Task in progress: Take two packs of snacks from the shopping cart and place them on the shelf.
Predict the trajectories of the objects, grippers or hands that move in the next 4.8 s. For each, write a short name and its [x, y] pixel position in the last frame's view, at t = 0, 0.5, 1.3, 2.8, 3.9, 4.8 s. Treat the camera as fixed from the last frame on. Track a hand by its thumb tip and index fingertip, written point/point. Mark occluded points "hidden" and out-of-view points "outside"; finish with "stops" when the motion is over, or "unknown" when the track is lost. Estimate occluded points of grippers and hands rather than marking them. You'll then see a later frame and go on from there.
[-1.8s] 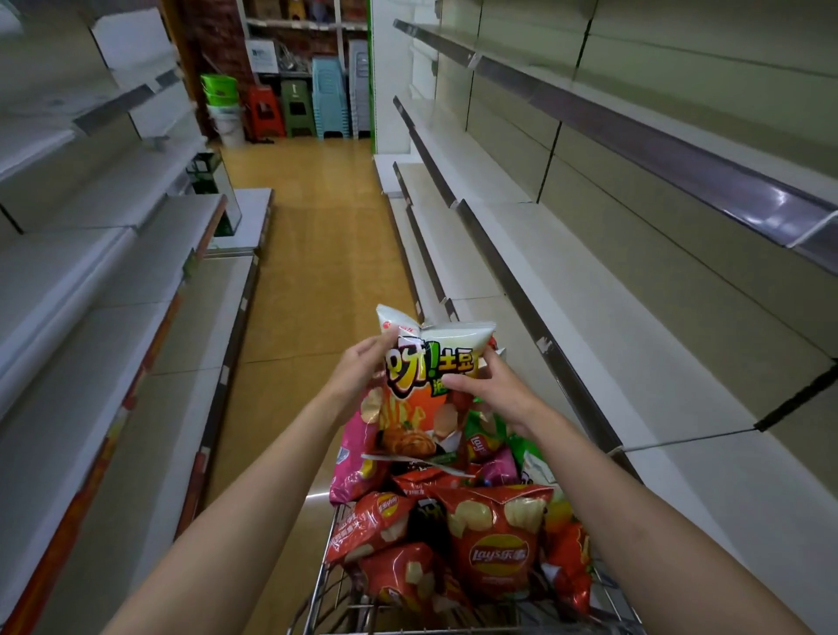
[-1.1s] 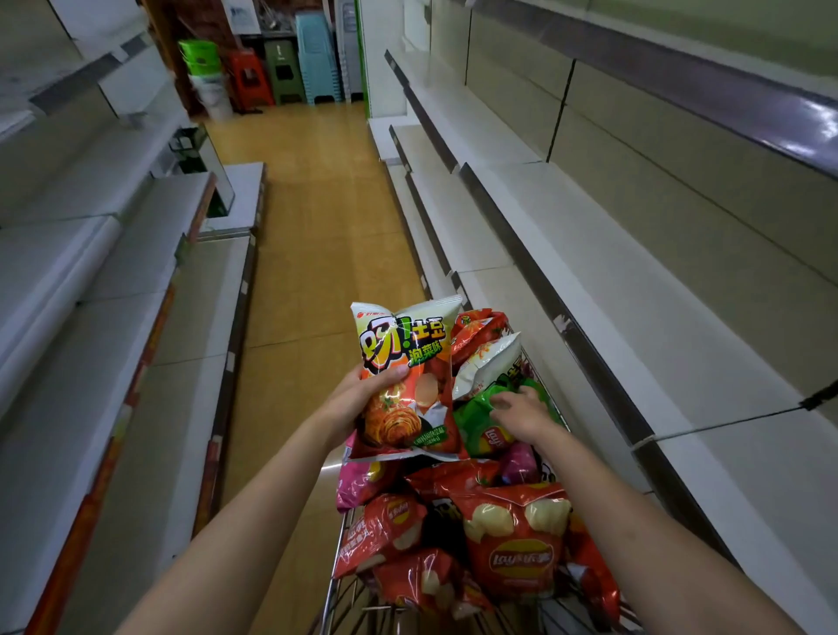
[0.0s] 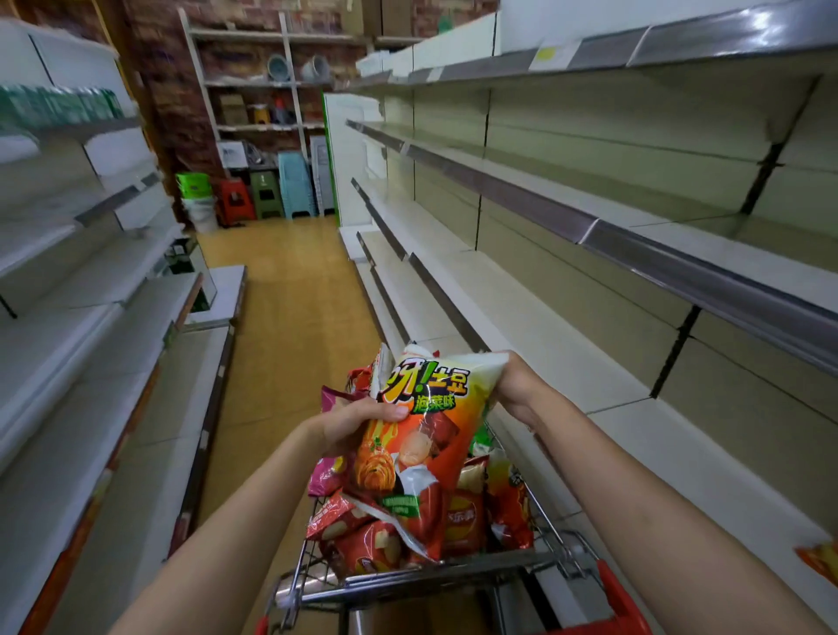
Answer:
orange and white Ya! potato snack bag: [419, 445] [414, 511] [301, 454] outside hidden hidden
green Lay's chip bag: [482, 439] [497, 469] [436, 432] hidden hidden hidden
left hand: [410, 426]/[418, 426] [404, 518]/[417, 475] [267, 480]/[332, 439] outside unknown
right hand: [477, 377]/[462, 383] [473, 401]/[466, 374] [416, 424]/[479, 391] unknown

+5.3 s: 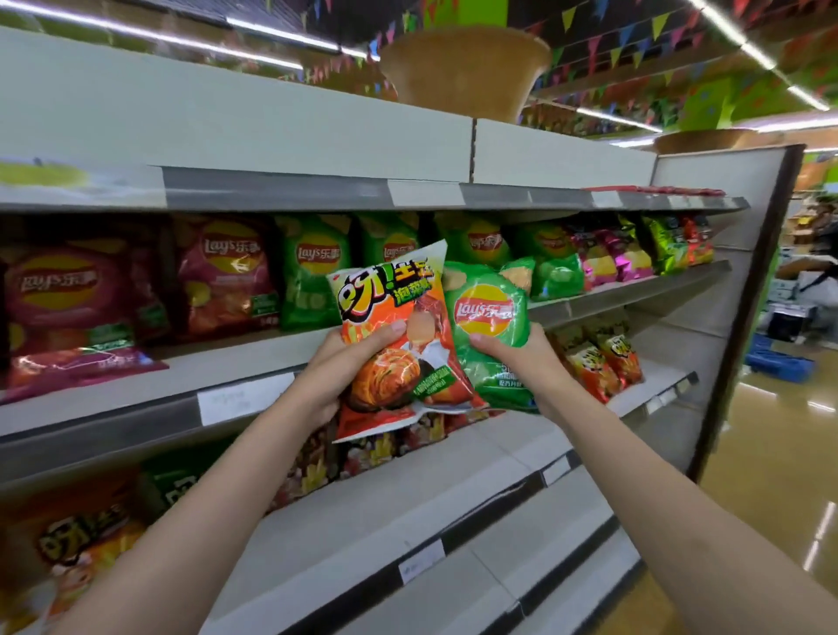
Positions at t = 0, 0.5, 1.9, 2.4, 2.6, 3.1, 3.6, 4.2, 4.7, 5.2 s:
orange and white Ya! potato snack bag: [399, 343] [431, 289] [622, 428] [706, 438] [748, 422] [823, 385] [815, 371] [743, 345] [709, 335] [680, 333]
green Lay's chip bag: [491, 334] [450, 276] [431, 275] stops
left hand: [406, 331]/[398, 324] [401, 282]/[386, 292] [552, 381]/[453, 407] [627, 410]/[598, 418] [678, 403]/[651, 403] [781, 377]/[745, 381] [793, 366]/[764, 369] [737, 342]/[717, 349] [694, 328]/[670, 342] [663, 336]/[640, 347]
right hand: [465, 337]/[497, 327] [446, 256]/[447, 266] [536, 386]/[504, 386] [622, 409]/[601, 404] [668, 398]/[644, 393] [769, 373]/[733, 370] [785, 366]/[771, 371] [736, 344]/[728, 348] [695, 341]/[686, 351] [657, 351]/[655, 350]

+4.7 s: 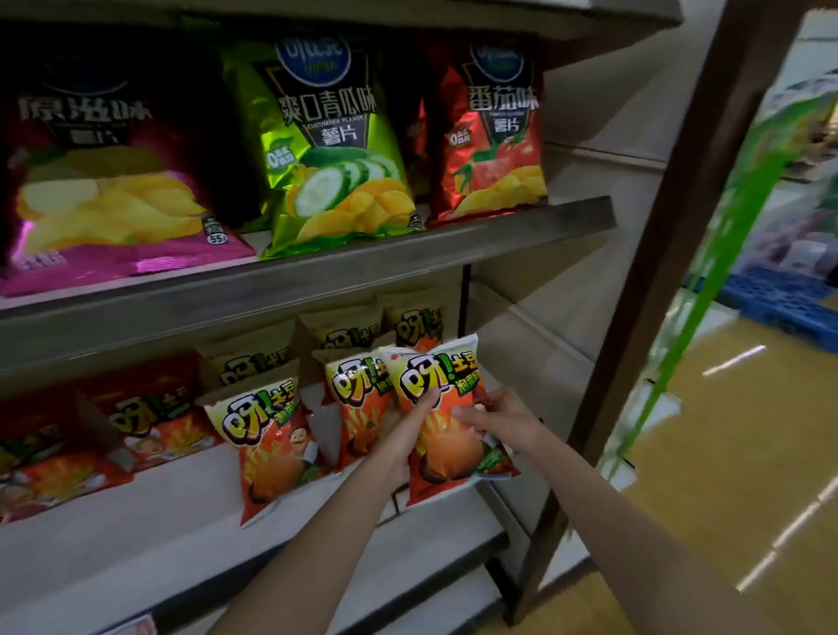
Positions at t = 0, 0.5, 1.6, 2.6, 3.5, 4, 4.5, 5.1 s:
orange and white Ya! potato snack bag: [445, 419] [465, 367] [445, 391] hidden hidden hidden hidden hidden
left hand: [447, 381]/[433, 388] [449, 361]/[420, 372] [154, 463]/[168, 461] unknown
right hand: [442, 413]/[460, 414] [450, 383]/[464, 374] [215, 425]/[231, 425] unknown

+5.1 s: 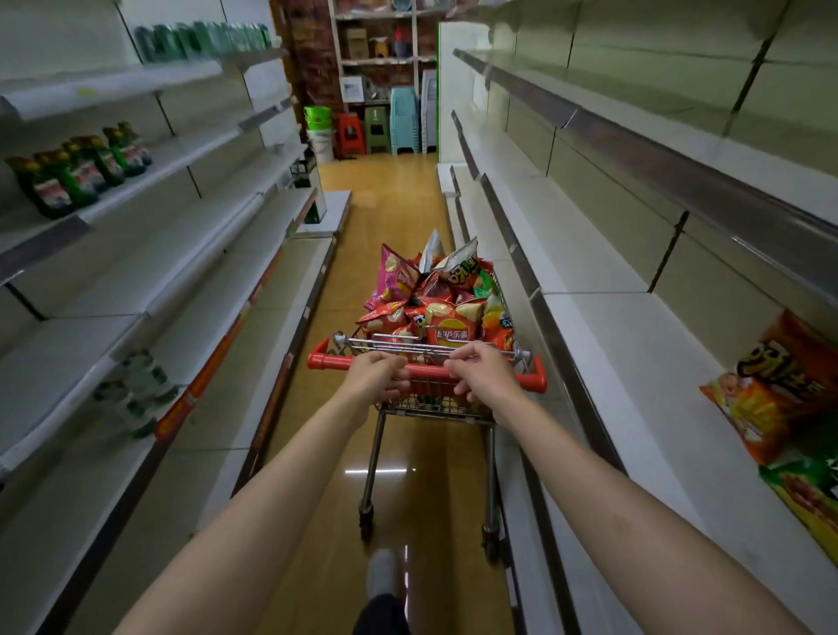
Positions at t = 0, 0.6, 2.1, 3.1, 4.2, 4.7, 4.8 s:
red Lay's chip bag: [452, 325] [452, 325] [438, 257] [391, 235] [422, 223] [427, 225] [424, 230]
orange and white Ya! potato snack bag: [458, 266] [458, 266] [458, 266] [458, 266] [469, 232] stops
left hand: [402, 360]/[407, 363] [431, 284]/[432, 287] [417, 234]/[419, 233] [391, 233]/[390, 242] [418, 219]/[420, 231] [401, 217]/[429, 237] [398, 225]/[427, 244]
right hand: [447, 360]/[449, 357] [459, 286]/[457, 283] [435, 258]/[457, 250] [432, 251]/[431, 254] [459, 205]/[462, 207] [473, 208]/[469, 219] [466, 211]/[468, 225]

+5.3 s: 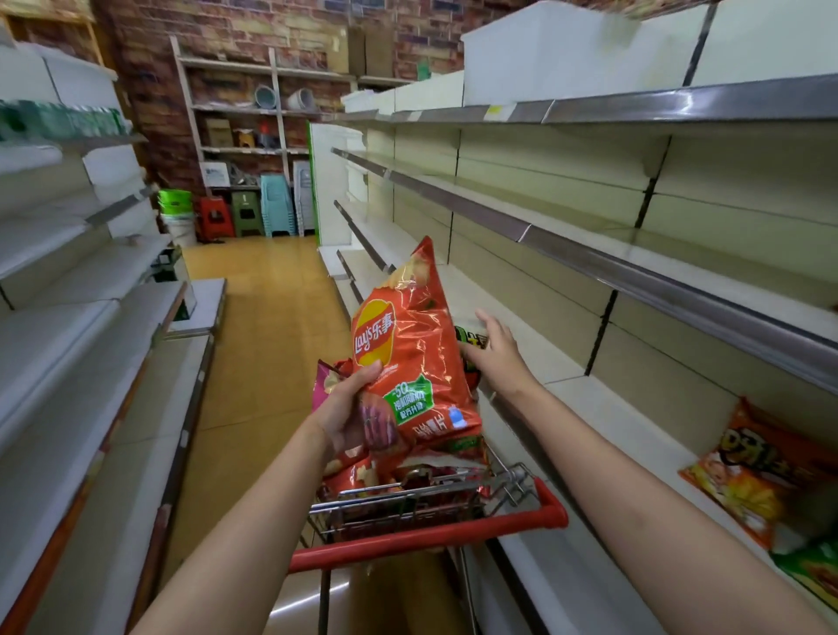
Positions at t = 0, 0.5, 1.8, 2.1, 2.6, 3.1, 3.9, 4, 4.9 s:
red Lay's chip bag: [412, 360] [381, 351] outside outside hidden hidden hidden hidden hidden
orange and white Ya! potato snack bag: [469, 354] [454, 380] outside hidden hidden hidden hidden hidden hidden
left hand: [398, 379]/[408, 378] [350, 366]/[394, 367] outside outside unknown
right hand: [448, 336]/[472, 307] [423, 372]/[475, 354] outside unknown

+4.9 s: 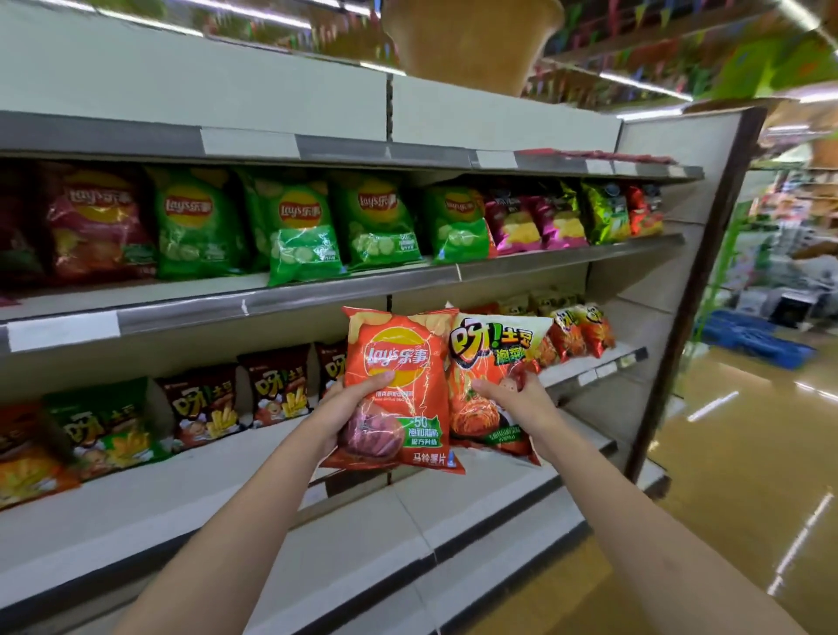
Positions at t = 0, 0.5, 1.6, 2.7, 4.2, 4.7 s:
red Lay's chip bag: [397, 390] [502, 405] [517, 344] [534, 337] [215, 612] outside
orange and white Ya! potato snack bag: [495, 385] [591, 410] [573, 336] [557, 342] hidden hidden
left hand: [395, 381]/[386, 375] [508, 392]/[491, 390] [523, 335]/[506, 341] [540, 329]/[518, 337] [232, 597]/outside outside
right hand: [469, 375]/[504, 364] [567, 398]/[581, 394] [562, 336]/[575, 338] [558, 350]/[570, 347] [243, 594]/[187, 567] outside

